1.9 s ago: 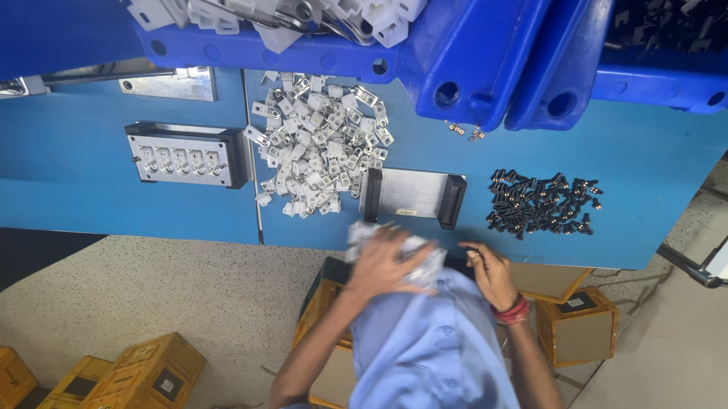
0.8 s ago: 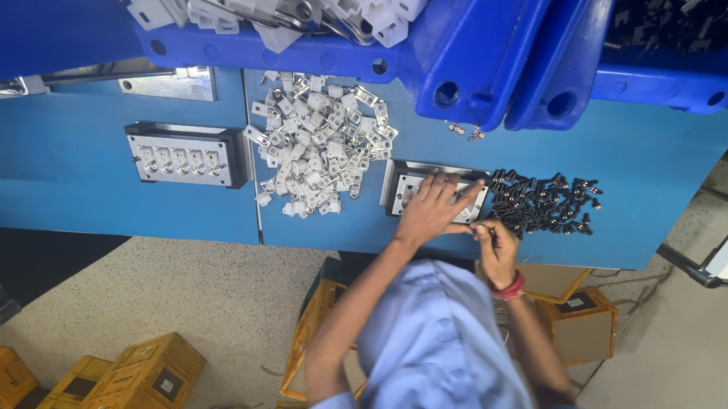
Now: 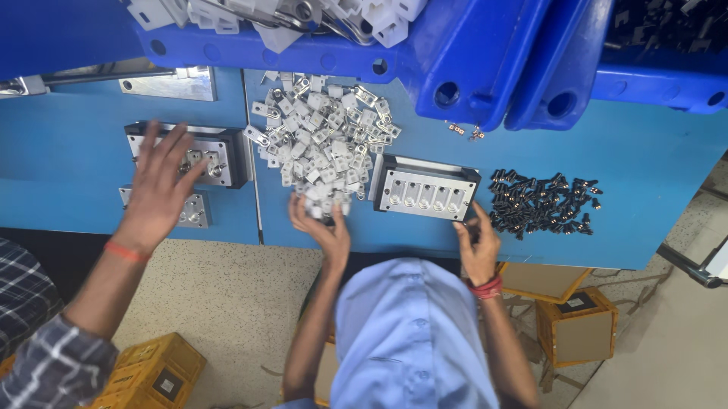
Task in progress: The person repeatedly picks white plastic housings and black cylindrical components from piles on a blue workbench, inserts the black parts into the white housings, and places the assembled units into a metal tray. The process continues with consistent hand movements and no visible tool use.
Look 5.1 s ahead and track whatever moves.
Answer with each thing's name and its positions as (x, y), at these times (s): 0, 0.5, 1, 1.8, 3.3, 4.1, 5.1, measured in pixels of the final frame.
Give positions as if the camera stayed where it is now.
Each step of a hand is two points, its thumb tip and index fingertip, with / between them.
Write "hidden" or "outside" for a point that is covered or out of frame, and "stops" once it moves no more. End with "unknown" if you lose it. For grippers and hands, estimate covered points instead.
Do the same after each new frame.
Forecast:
white plastic housing: hidden hidden hidden hidden hidden (408, 267) (399, 190)
thin black stick tool: hidden hidden hidden hidden (445, 270) (415, 271) (468, 255)
left hand: (333, 201)/(302, 194) (394, 234)/(358, 222) (407, 137)/(405, 120) (365, 205)/(369, 183) (428, 274)/(429, 257) (403, 271)/(413, 256) (370, 252)/(366, 231)
right hand: (457, 224)/(475, 204) (487, 232)/(498, 218) (495, 221)/(501, 216) (451, 239)/(455, 230) (426, 271)/(437, 262) (420, 299)/(417, 287) (397, 205)/(398, 187)

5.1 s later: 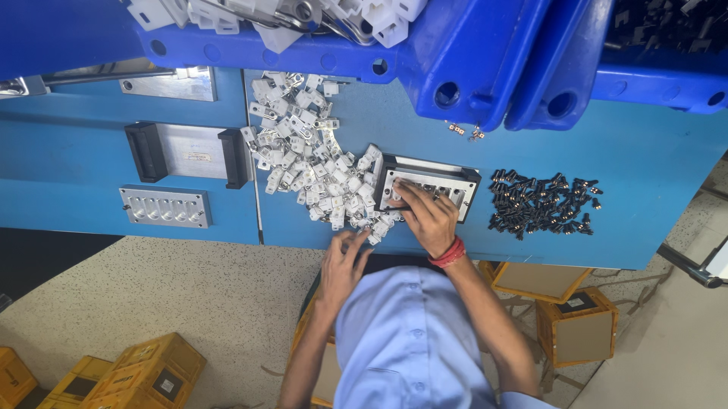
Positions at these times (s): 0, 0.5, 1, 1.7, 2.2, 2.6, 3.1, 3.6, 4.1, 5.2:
white plastic housing: hidden hidden (377, 257) (417, 269) (425, 264) (418, 258) (412, 201) (414, 193) stops
white plastic housing: hidden hidden hidden hidden hidden hidden hidden (392, 259) (431, 265) (429, 266)
thin black stick tool: (468, 254) (492, 247) (511, 241) (476, 268) (446, 292) hidden hidden hidden (502, 238) (447, 263)
left hand: (369, 252)/(366, 231) (377, 243)/(372, 225) (382, 261)/(377, 245) (415, 274)/(428, 257) (427, 268)/(433, 252) (428, 276)/(427, 244) (390, 239)/(383, 223) (397, 259)/(385, 257) (436, 275)/(439, 258) (431, 273)/(440, 253)
right hand: (397, 205)/(398, 186) (483, 233)/(484, 222) (491, 233)/(505, 222) (428, 280)/(428, 275) (457, 318)/(452, 306) (447, 290)/(445, 279) (405, 212)/(419, 187) (477, 226)/(482, 216) (490, 227)/(502, 223) (446, 275)/(443, 271)

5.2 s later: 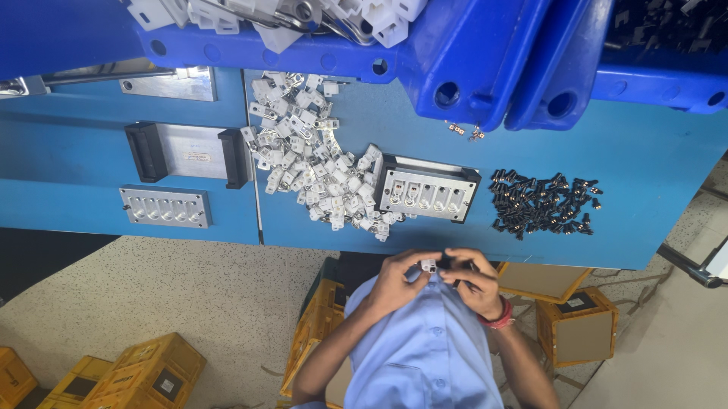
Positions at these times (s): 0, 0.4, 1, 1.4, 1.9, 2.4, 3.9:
white plastic housing: (428, 266) (415, 264) (436, 269) (429, 195) stops
thin black stick tool: (446, 262) (430, 291) hidden hidden hidden hidden hidden
left hand: (430, 272)/(438, 252) (417, 269)/(424, 251) (429, 291)/(433, 255) (361, 245)/(377, 226) (364, 239)/(374, 223) (353, 238)/(366, 222) (412, 270)/(417, 251)
right hand: (445, 274)/(441, 270) (431, 318)/(430, 307) (429, 279)/(438, 255) (423, 207)/(437, 188) (509, 233)/(514, 224) (471, 238)/(479, 231) (429, 295)/(424, 283)

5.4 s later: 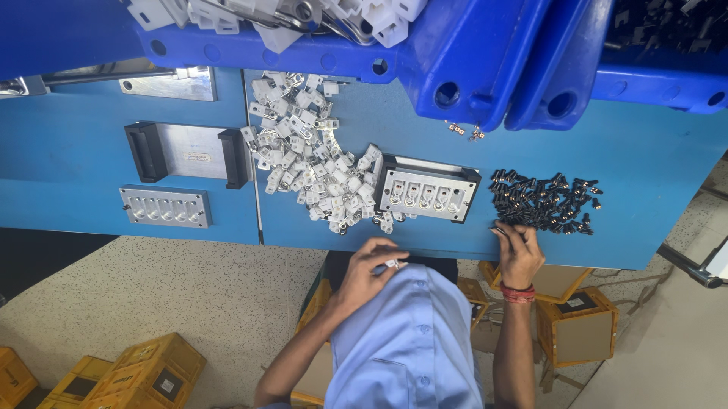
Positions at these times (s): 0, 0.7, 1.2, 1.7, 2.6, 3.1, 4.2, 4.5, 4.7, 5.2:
metal tray with five slots: (428, 194) (428, 194) (428, 194) (428, 194) (428, 194) (428, 194) (170, 165) (171, 163) (177, 163) (177, 163)
white plastic housing: (398, 191) (398, 191) (398, 191) (398, 191) (398, 191) (398, 191) (138, 165) (138, 162) (145, 162) (145, 162)
white plastic housing: (413, 193) (413, 193) (413, 193) (413, 193) (413, 193) (413, 193) (154, 165) (155, 162) (162, 162) (162, 162)
white plastic housing: (428, 195) (428, 195) (428, 195) (428, 195) (428, 195) (428, 195) (170, 164) (172, 162) (178, 162) (178, 162)
white plastic housing: (441, 198) (441, 198) (441, 198) (441, 198) (441, 198) (441, 198) (187, 164) (189, 162) stops
white plastic housing: (395, 264) (440, 273) (431, 269) (427, 273) (420, 269) (460, 208) (204, 164) (206, 162) stops
thin black stick tool: hidden (480, 318) (445, 329) hidden hidden hidden (387, 250) (372, 249) (363, 240) (380, 232)
left hand: (400, 269)/(407, 256) (446, 282)/(439, 266) (422, 271)/(435, 256) (436, 282)/(438, 258) (425, 280)/(430, 255) (420, 241)/(414, 216) (180, 184)/(179, 162) (181, 180)/(186, 174) (186, 182)/(194, 179) (175, 232)/(173, 189)
right hand: (496, 234)/(501, 225) (457, 305)/(471, 298) (429, 308)/(451, 310) (454, 268)/(451, 259) (440, 312)/(439, 305) (451, 219)/(468, 200) (376, 244)/(379, 233) (361, 242)/(362, 231) (353, 233)/(354, 224) (369, 225)/(369, 215)

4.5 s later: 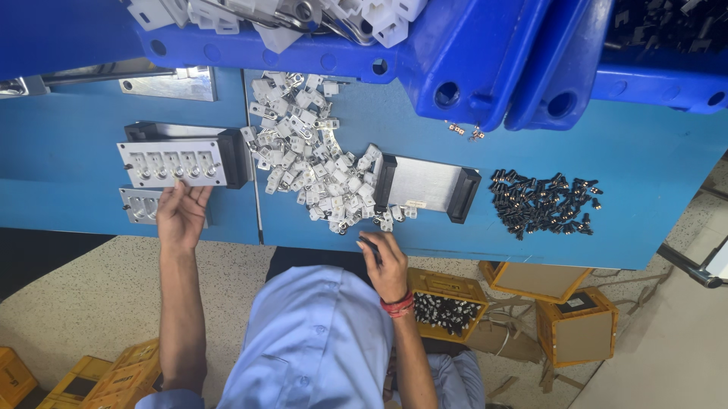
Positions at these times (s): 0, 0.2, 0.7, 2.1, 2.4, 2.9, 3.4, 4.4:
metal tray with five slots: (155, 207) (155, 207) (163, 208) (428, 195) stops
thin black stick tool: (373, 250) (364, 241) (382, 233) (511, 214) (502, 188) (475, 241) (478, 239) hidden
left hand: (181, 181)/(187, 174) (186, 183)/(194, 180) (175, 233)/(173, 189) (426, 211)/(457, 169) (404, 186)/(408, 156) (369, 182)/(369, 171) (412, 260)/(419, 244) (405, 257)/(412, 239)
right hand: (363, 243)/(363, 232) (354, 234)/(355, 225) (370, 226)/(370, 216) (499, 205)/(505, 198) (496, 182)/(500, 168) (474, 239)/(473, 224) (461, 234)/(473, 223) (432, 277)/(430, 270)

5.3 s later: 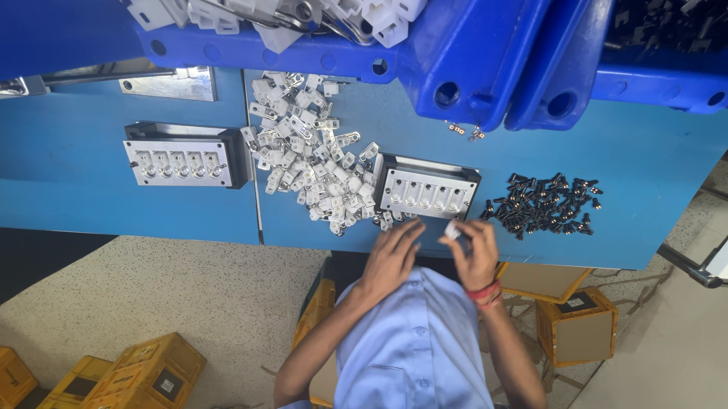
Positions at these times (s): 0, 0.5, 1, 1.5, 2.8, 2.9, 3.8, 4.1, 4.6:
white plastic housing: (453, 229) (458, 200) stops
white plastic housing: hidden hidden (397, 243) (410, 259) (419, 257) (420, 257) (444, 197) stops
white plastic housing: hidden hidden hidden (407, 231) (407, 231) (407, 231) (409, 230) (421, 251) (415, 257)
thin black stick tool: hidden hidden (474, 235) hidden hidden hidden (482, 252) (467, 256) (439, 263)
left hand: (419, 248)/(422, 225) (414, 233)/(418, 224) (406, 253)/(408, 238) (414, 265)/(419, 247) (408, 263)/(421, 247) (407, 266)/(426, 249) (408, 250)/(423, 233) (420, 261)/(428, 243) (409, 261)/(422, 248)
right hand: (441, 239)/(456, 223) (462, 229)/(476, 218) (462, 226)/(472, 222) (420, 262)/(426, 252) (423, 284)/(426, 278) (428, 291)/(432, 285) (473, 248)/(478, 236) (454, 236)/(462, 225) (417, 262)/(427, 254)

